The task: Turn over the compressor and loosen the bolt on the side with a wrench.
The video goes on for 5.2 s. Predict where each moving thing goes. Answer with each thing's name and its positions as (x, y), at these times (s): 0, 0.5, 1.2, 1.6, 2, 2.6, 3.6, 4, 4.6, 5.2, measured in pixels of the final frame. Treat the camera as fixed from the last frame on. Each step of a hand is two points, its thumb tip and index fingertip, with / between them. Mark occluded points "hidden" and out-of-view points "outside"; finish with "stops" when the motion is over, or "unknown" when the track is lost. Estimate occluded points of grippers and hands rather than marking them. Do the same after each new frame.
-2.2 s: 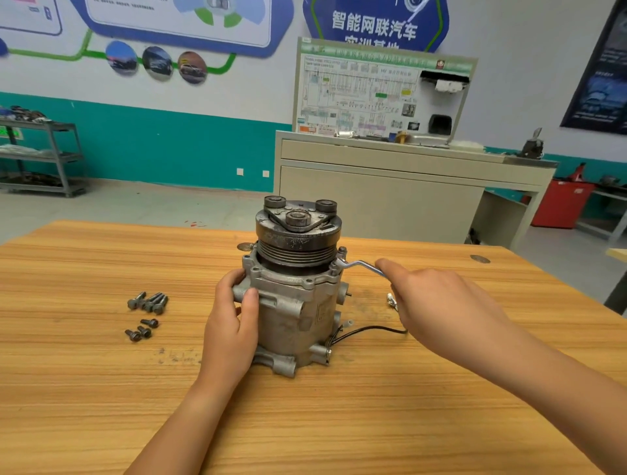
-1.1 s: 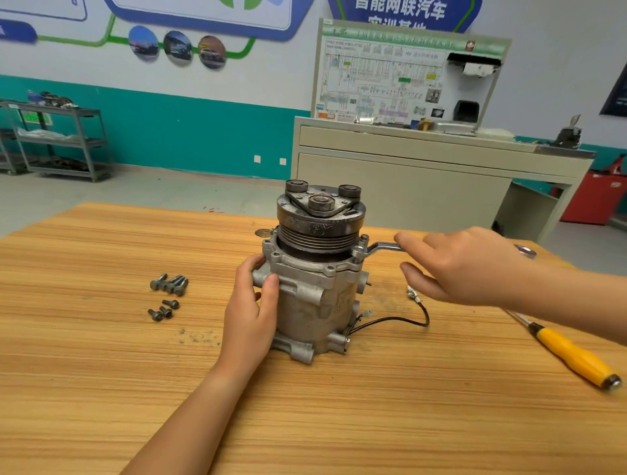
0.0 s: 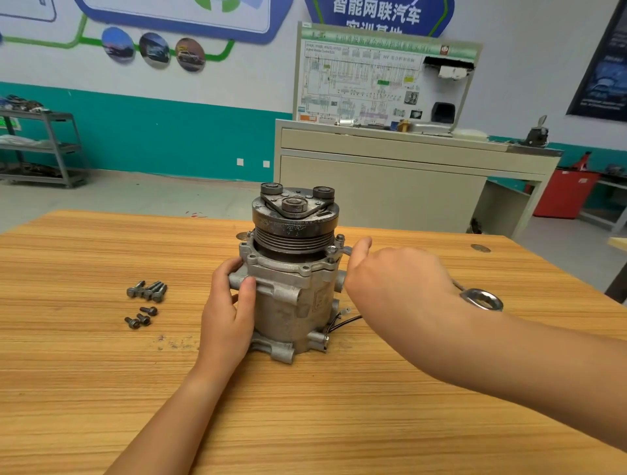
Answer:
silver offset ring wrench: (458, 288) (365, 227) (383, 281) (379, 282) (364, 291) (364, 281) (339, 253) (322, 251) (335, 232) (336, 250)
dark steel bolt: (332, 253) (332, 253) hidden hidden hidden (317, 248) (305, 249) stops
left hand: (249, 277)/(244, 255) (247, 267)/(244, 249) (307, 261)/(316, 254) (319, 254)/(311, 250) (315, 259)/(307, 257) (314, 255)/(314, 247) (288, 215)/(291, 185) stops
right hand: (379, 266)/(343, 228) (371, 232)/(357, 223) (371, 279)/(366, 278) (364, 282)/(362, 281) (348, 290)/(350, 288) (356, 287)/(351, 279) (360, 265)/(336, 222) (351, 259)/(325, 218) (359, 241)/(340, 229) (371, 261)/(335, 211)

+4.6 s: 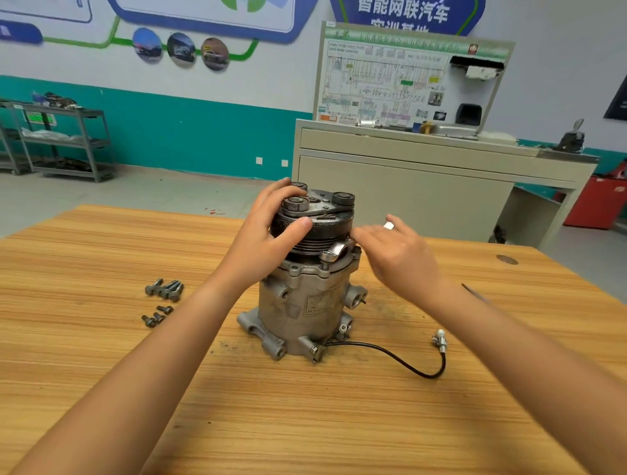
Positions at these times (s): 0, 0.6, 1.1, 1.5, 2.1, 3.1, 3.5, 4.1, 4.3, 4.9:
silver offset ring wrench: (355, 240) (357, 261) (384, 260) (352, 261) (365, 234) (373, 268) (387, 282) (361, 235) (437, 212) (377, 267)
left hand: (308, 217)/(309, 192) (308, 219)/(310, 191) (308, 220)/(307, 192) (308, 219)/(307, 190) (308, 219)/(305, 187) (305, 264)/(265, 247) (300, 265)/(256, 240) (294, 261)/(253, 236) (293, 261)/(255, 237) (293, 263)/(258, 239)
right hand: (380, 251)/(360, 237) (394, 275)/(358, 220) (381, 260)/(344, 215) (379, 271)/(340, 230) (378, 242)/(365, 224) (419, 286)/(373, 224) (400, 284)/(358, 244) (362, 237)/(355, 228) (417, 213)/(418, 186) (418, 284)/(375, 228)

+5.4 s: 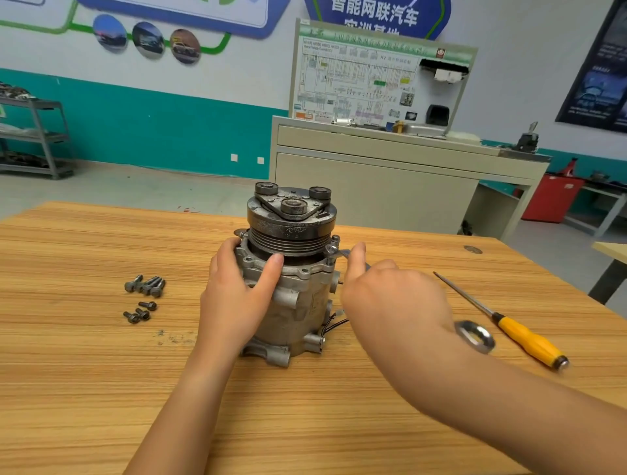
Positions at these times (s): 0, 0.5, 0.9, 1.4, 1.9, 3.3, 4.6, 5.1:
silver offset ring wrench: (367, 266) (370, 262) (387, 257) (352, 230) (400, 275) (372, 253) (360, 232) (398, 226)
left hand: (276, 253)/(240, 230) (275, 254)/(243, 231) (275, 253)/(241, 230) (270, 254)/(248, 233) (274, 262)/(248, 242) (283, 278)/(250, 253) (241, 278)/(245, 255) (228, 276)/(235, 243)
right hand: (382, 277)/(352, 221) (392, 269)/(356, 229) (389, 264)/(354, 224) (362, 232)/(354, 226) (376, 268)/(359, 232) (395, 265)/(392, 257) (393, 228)/(370, 218) (392, 231)/(379, 201)

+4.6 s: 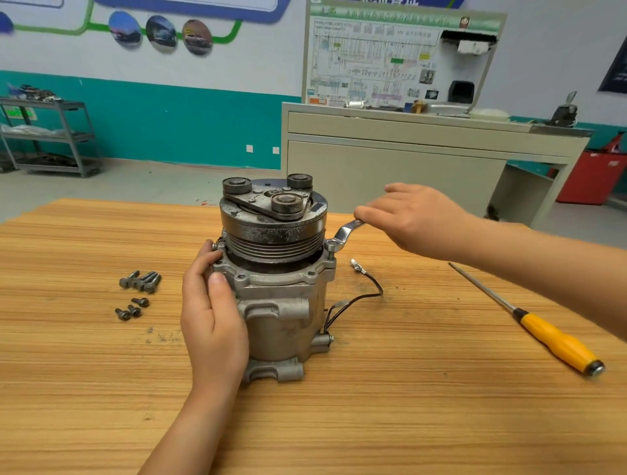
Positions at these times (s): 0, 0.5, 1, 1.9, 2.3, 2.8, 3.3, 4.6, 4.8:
silver offset ring wrench: (357, 222) (391, 215) (391, 255) (384, 305) (373, 317) (372, 289) (346, 278) (395, 300) (383, 274)
dark steel bolt: (331, 252) (331, 252) (331, 252) (308, 118) (205, 232) (142, 301) stops
left hand: (216, 276)/(221, 251) (208, 274)/(214, 238) (209, 256)/(208, 226) (286, 116)/(307, 115) (90, 353)/(69, 358) (126, 314)/(112, 299) (228, 271)/(198, 247) (297, 280)/(222, 210) (296, 282)/(225, 212)
right hand: (393, 216)/(367, 207) (384, 221)/(370, 186) (372, 246)/(357, 222) (361, 284)/(357, 285) (349, 297)/(344, 300) (361, 267)/(354, 273) (336, 264)/(331, 265) (380, 305)/(376, 258) (382, 275)/(368, 231)

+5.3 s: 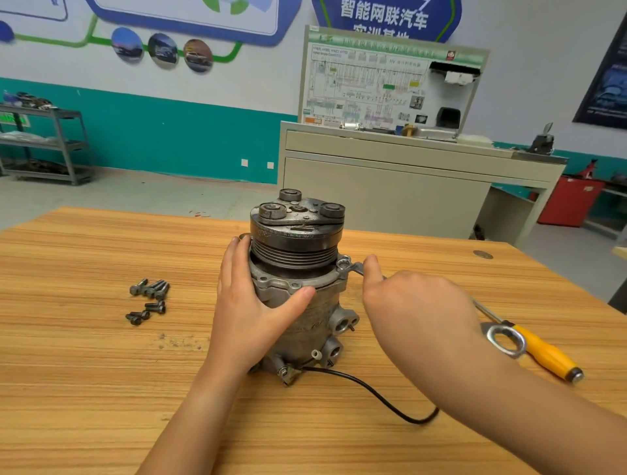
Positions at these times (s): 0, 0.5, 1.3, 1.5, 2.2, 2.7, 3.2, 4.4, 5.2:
silver offset ring wrench: (382, 277) (454, 325) (369, 265) (369, 267) (378, 241) (339, 234) (416, 211) (390, 266) (434, 190)
left hand: (312, 291)/(247, 227) (312, 282)/(250, 228) (313, 288)/(249, 225) (311, 279)/(249, 224) (307, 280)/(256, 227) (309, 280)/(262, 230) (309, 280)/(263, 229) (309, 284)/(259, 230) (307, 282)/(257, 229)
right hand: (396, 288)/(360, 230) (378, 289)/(356, 237) (409, 272)/(366, 234) (390, 276)/(365, 237) (401, 240)/(365, 232) (338, 236)/(330, 221) (411, 221)/(402, 187) (393, 280)/(371, 237) (417, 190)/(413, 176)

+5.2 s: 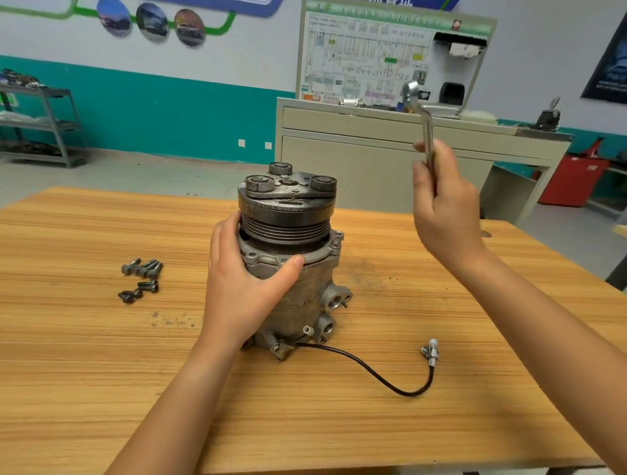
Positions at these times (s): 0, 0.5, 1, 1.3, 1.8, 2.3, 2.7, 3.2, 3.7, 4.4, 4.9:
silver offset ring wrench: (430, 162) (390, 252) (363, 254) (375, 248) (391, 257) (380, 222) (348, 208) (397, 229) (360, 246) (354, 219) (403, 198)
right hand: (413, 161)/(409, 147) (414, 260)/(390, 235) (411, 263)/(361, 214) (420, 259)/(368, 201) (399, 262)/(362, 212) (408, 222)/(381, 209) (357, 205)/(346, 192) (408, 240)/(389, 211) (400, 268)/(363, 214) (350, 211)/(347, 206) (387, 205)/(383, 184)

